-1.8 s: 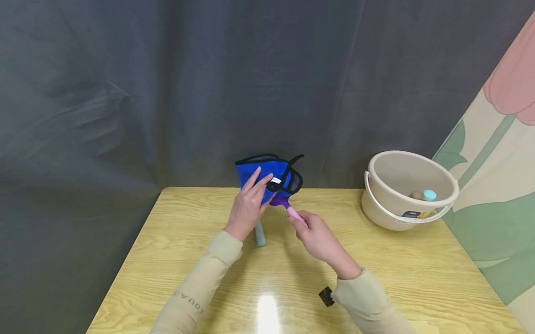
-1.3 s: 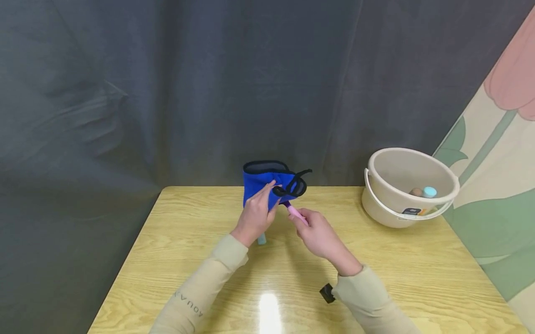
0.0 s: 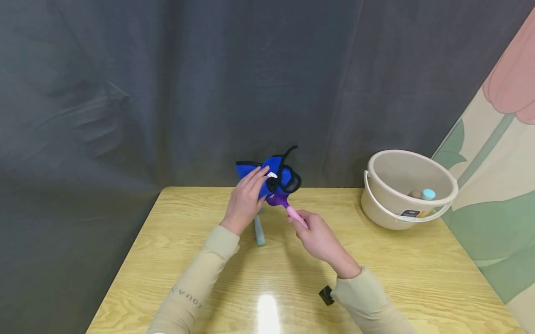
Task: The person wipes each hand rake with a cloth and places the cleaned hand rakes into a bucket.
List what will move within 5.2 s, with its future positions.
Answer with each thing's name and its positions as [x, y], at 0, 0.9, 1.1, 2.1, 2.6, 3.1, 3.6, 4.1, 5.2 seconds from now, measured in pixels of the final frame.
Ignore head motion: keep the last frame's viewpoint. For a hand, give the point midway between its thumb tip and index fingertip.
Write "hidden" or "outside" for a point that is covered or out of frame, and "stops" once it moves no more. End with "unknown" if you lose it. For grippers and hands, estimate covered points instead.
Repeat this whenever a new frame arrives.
blue cloth with black trim: [269, 176] [279, 192] [277, 188] [279, 191] [285, 192] [270, 184] [231, 177] [252, 184] [277, 205]
left hand: [275, 187] [290, 203] [283, 203] [287, 197] [294, 199] [264, 184] [221, 169] [246, 181] [276, 191]
right hand: [295, 220] [300, 219] [299, 219] [297, 217] [300, 219] [294, 222] [304, 226] [293, 229] [297, 218]

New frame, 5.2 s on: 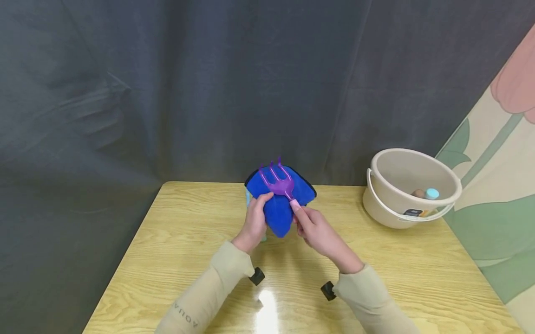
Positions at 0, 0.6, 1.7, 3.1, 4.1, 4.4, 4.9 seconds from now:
blue cloth with black trim: [279, 202] [260, 184] [287, 201] [276, 199] [260, 176] [262, 177] [264, 181]
purple hand rake with pink handle: [290, 198] [288, 211] [290, 194] [285, 198] [289, 203] stops
left hand: [279, 188] [257, 171] [291, 197] [268, 178] [258, 169] [261, 167] [258, 171]
right hand: [299, 215] [299, 229] [302, 212] [296, 217] [300, 222] stops

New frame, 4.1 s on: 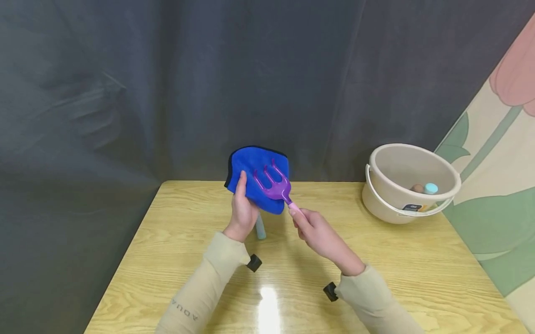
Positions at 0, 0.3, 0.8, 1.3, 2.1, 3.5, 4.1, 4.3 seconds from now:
blue cloth with black trim: [257, 174] [260, 175] [262, 179] [284, 190] [266, 182] [283, 189] [276, 190] [273, 190]
purple hand rake with pink handle: [288, 200] [288, 206] [288, 203] [289, 190] [287, 201] [291, 189] [335, 162] [350, 155]
left hand: [256, 167] [259, 166] [256, 169] [285, 188] [262, 171] [285, 186] [271, 183] [267, 182]
right hand: [299, 220] [301, 225] [299, 223] [298, 208] [298, 220] [302, 208] [342, 180] [358, 173]

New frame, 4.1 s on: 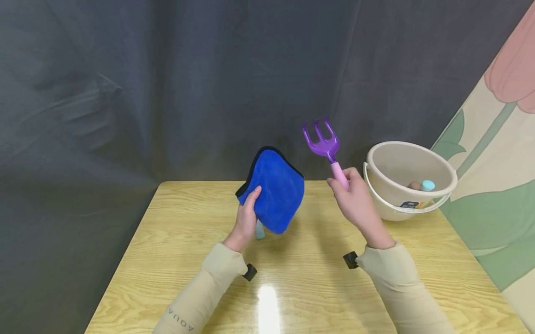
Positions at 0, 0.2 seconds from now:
purple hand rake with pink handle: [333, 161] [347, 154]
right hand: [340, 178] [355, 171]

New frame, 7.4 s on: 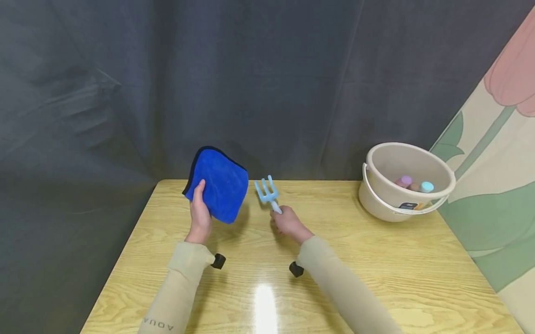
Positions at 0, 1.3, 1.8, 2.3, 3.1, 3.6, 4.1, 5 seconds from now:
blue cloth with black trim: [219, 184] [255, 169] [263, 178] [275, 181] [262, 181] [278, 191] [270, 184] [270, 187]
light blue hand rake: [273, 202] [273, 196] [283, 202] [297, 211] [283, 208] [299, 216] [286, 208] [287, 212]
left hand: [212, 178] [251, 175] [276, 188] [284, 194] [278, 192] [286, 198] [274, 192] [278, 196]
right hand: [278, 214] [279, 215] [285, 212] [291, 213] [288, 219] [290, 209] [290, 213] [293, 217]

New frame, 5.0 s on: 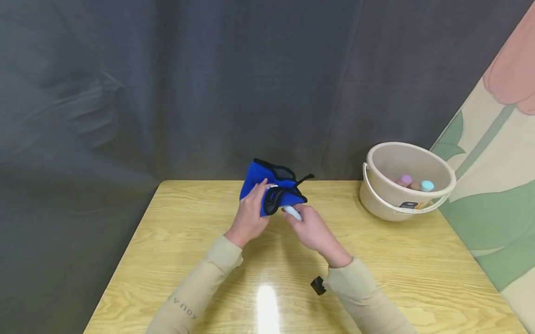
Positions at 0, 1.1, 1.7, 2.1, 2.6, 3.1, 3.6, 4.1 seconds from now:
blue cloth with black trim: [271, 186] [262, 182] [225, 157] [261, 184] [261, 181] [257, 181] [266, 185] [258, 174]
light blue hand rake: [286, 208] [279, 206] [279, 211] [276, 208] [278, 208] [283, 207] [294, 205] [283, 197]
left hand: [278, 195] [266, 187] [217, 157] [256, 183] [266, 187] [279, 196] [293, 201] [271, 192]
right hand: [293, 216] [286, 218] [289, 227] [286, 225] [288, 224] [288, 217] [293, 210] [291, 210]

